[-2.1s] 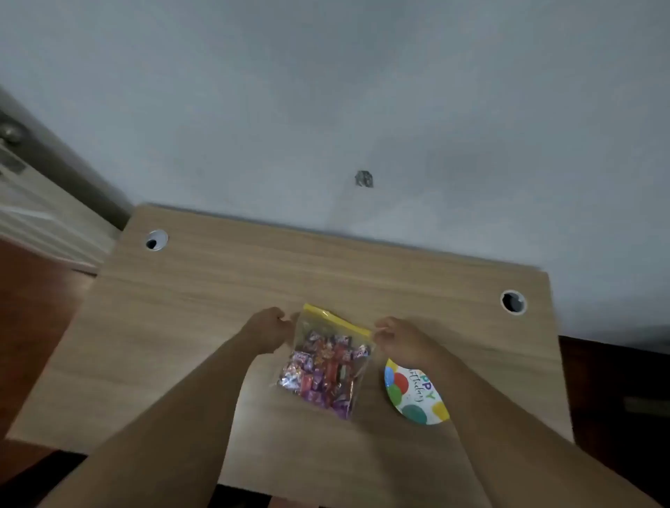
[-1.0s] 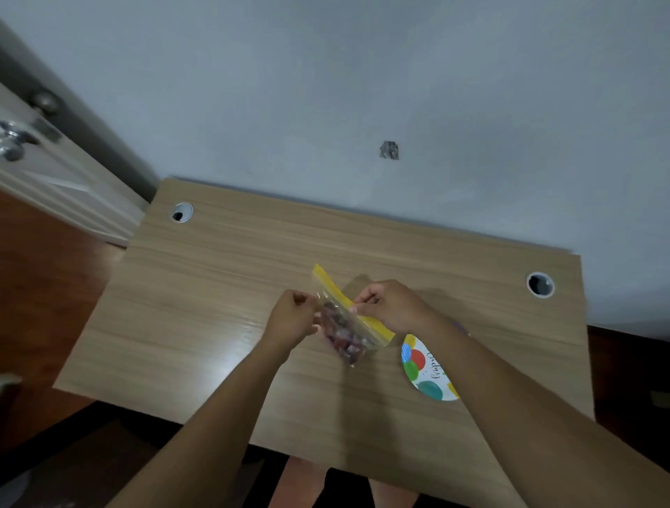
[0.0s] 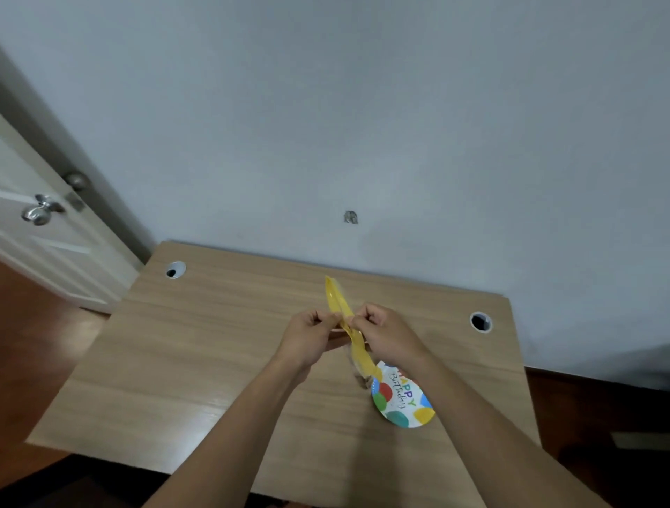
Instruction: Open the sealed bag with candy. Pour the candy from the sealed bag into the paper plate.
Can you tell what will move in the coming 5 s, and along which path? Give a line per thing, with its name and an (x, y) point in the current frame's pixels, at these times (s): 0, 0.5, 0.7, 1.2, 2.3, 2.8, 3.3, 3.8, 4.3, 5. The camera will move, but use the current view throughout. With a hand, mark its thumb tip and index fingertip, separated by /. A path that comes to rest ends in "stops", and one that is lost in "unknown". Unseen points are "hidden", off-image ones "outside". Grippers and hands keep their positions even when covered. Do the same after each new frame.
clear zip bag with yellow seal: (352, 330) (349, 328) (350, 325) (358, 325) (419, 369) (411, 409) (414, 434) (419, 439) (416, 435) (417, 428)
pile of wrapped candies: (341, 343) (345, 322) (346, 314) (356, 319) (417, 400) (406, 442) (406, 460) (411, 450) (409, 414) (410, 382)
left hand: (339, 316)/(341, 328) (338, 318)/(339, 326) (324, 311)/(324, 317) (320, 327)/(310, 338) (388, 356)/(397, 375) (396, 382)/(401, 393) (402, 405)/(408, 417) (404, 418)/(414, 428) (402, 420)/(408, 438) (399, 416)/(404, 430)
right hand: (350, 319)/(357, 331) (359, 319)/(362, 330) (372, 310)/(378, 323) (393, 300)/(404, 304) (473, 351)/(431, 363) (423, 412)/(420, 414) (428, 439)/(424, 436) (433, 440)/(431, 445) (428, 436)/(428, 445) (426, 423)/(431, 442)

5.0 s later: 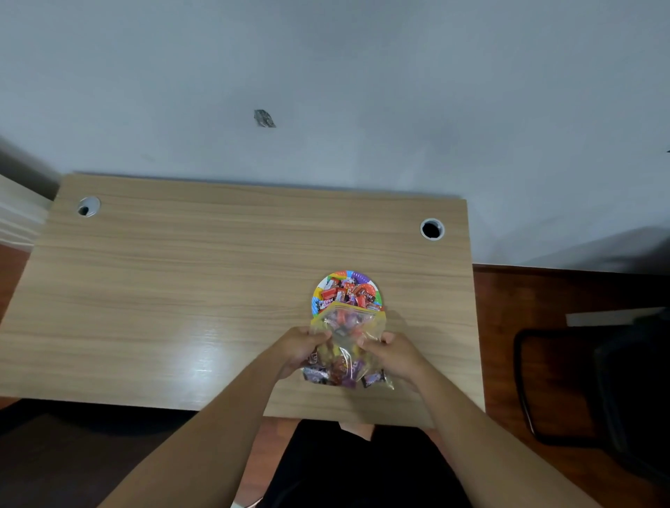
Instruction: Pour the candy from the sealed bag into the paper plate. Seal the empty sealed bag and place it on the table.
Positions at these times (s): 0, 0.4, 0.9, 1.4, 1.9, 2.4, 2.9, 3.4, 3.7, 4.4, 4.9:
clear zip bag with yellow seal: (347, 345) (344, 345) (344, 342) (350, 315) (344, 282) (315, 283) (286, 286) (272, 286) (269, 288) (267, 291) (254, 283)
pile of wrapped candies: (349, 300) (349, 298) (346, 313) stops
left hand: (329, 335)/(332, 348) (328, 332)/(328, 346) (326, 332)/(326, 346) (308, 295)/(313, 300) (298, 269)/(301, 276) (279, 275)/(280, 264) (239, 268)/(238, 271) (216, 273)/(217, 272) (212, 273)/(213, 271) (210, 272)/(209, 275) (185, 263)/(181, 268)
right hand: (356, 339)/(365, 353) (357, 340)/(365, 352) (356, 338)/(356, 342) (353, 332)/(355, 341) (389, 290)/(386, 252) (292, 278)/(296, 276) (240, 280)/(249, 277) (215, 285)/(225, 282) (211, 281)/(216, 277) (204, 279)/(219, 286) (201, 277)/(220, 283)

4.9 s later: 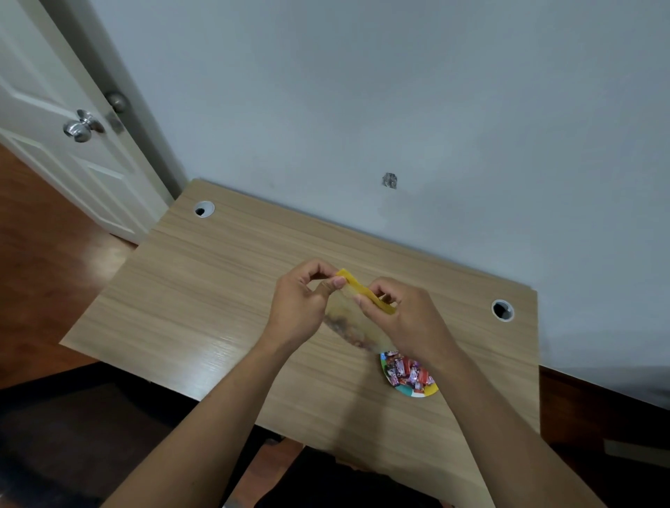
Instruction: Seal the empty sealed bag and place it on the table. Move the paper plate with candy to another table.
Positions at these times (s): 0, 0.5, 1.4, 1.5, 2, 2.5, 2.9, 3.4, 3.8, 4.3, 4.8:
clear zip bag with yellow seal: (356, 314) (337, 305) (331, 316) stops
colorful birthday paper plate: (408, 370) (408, 370) (408, 370) (408, 370) (408, 370) (412, 361) (409, 361) (421, 365) (448, 385) outside outside
pile of wrapped candies: (407, 372) (407, 372) (407, 372) (407, 372) (407, 372) (412, 361) (409, 361) (420, 364) (447, 384) (527, 507) outside
left hand: (340, 281)/(337, 285) (295, 266)/(296, 269) (291, 307)/(285, 290) (303, 315)/(304, 299) (371, 369)/(371, 360) (405, 366)/(384, 363) (385, 358)/(385, 363) (388, 355)/(393, 358) (420, 361)/(423, 363) (499, 478)/(502, 486) outside
right hand: (358, 297)/(368, 306) (372, 311)/(383, 322) (392, 346)/(388, 340) (415, 356)/(407, 351) (463, 392)/(461, 387) (447, 370)/(451, 376) (441, 372)/(447, 374) (456, 388)/(459, 393) (489, 421)/(485, 429) outside outside

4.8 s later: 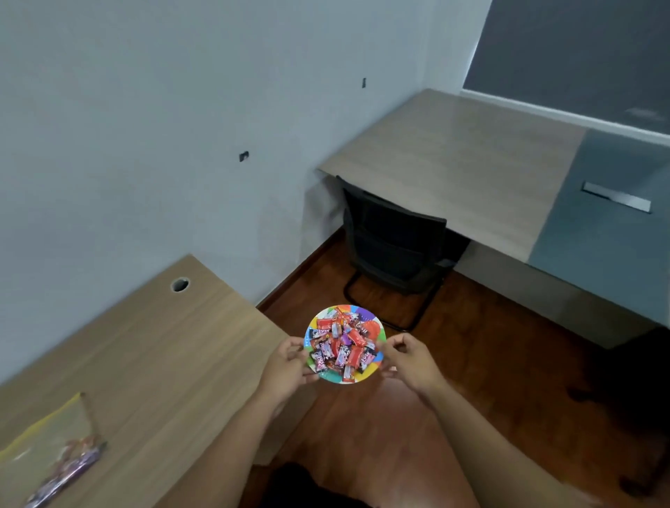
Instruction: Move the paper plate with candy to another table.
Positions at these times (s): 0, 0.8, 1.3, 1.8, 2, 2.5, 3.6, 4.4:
colorful birthday paper plate: (344, 344) (490, 271) (543, 242) (606, 217) (622, 211) (633, 192) (629, 188) (624, 193)
pile of wrapped candies: (343, 344) (484, 277) (536, 249) (598, 223) (614, 217) (628, 196) (629, 188) (627, 188)
left hand: (305, 350)/(311, 349) (452, 263)/(456, 262) (509, 231)/(512, 233) (572, 210)/(570, 212) (592, 205)/(587, 207) (602, 182)/(601, 187) (603, 180)/(603, 182) (597, 184)/(597, 187)
right hand: (376, 341)/(382, 349) (522, 282)/(522, 294) (576, 256)/(570, 267) (642, 226)/(636, 236) (657, 220)/(651, 230) (665, 202)/(660, 211) (650, 198)/(653, 200) (651, 208)/(648, 211)

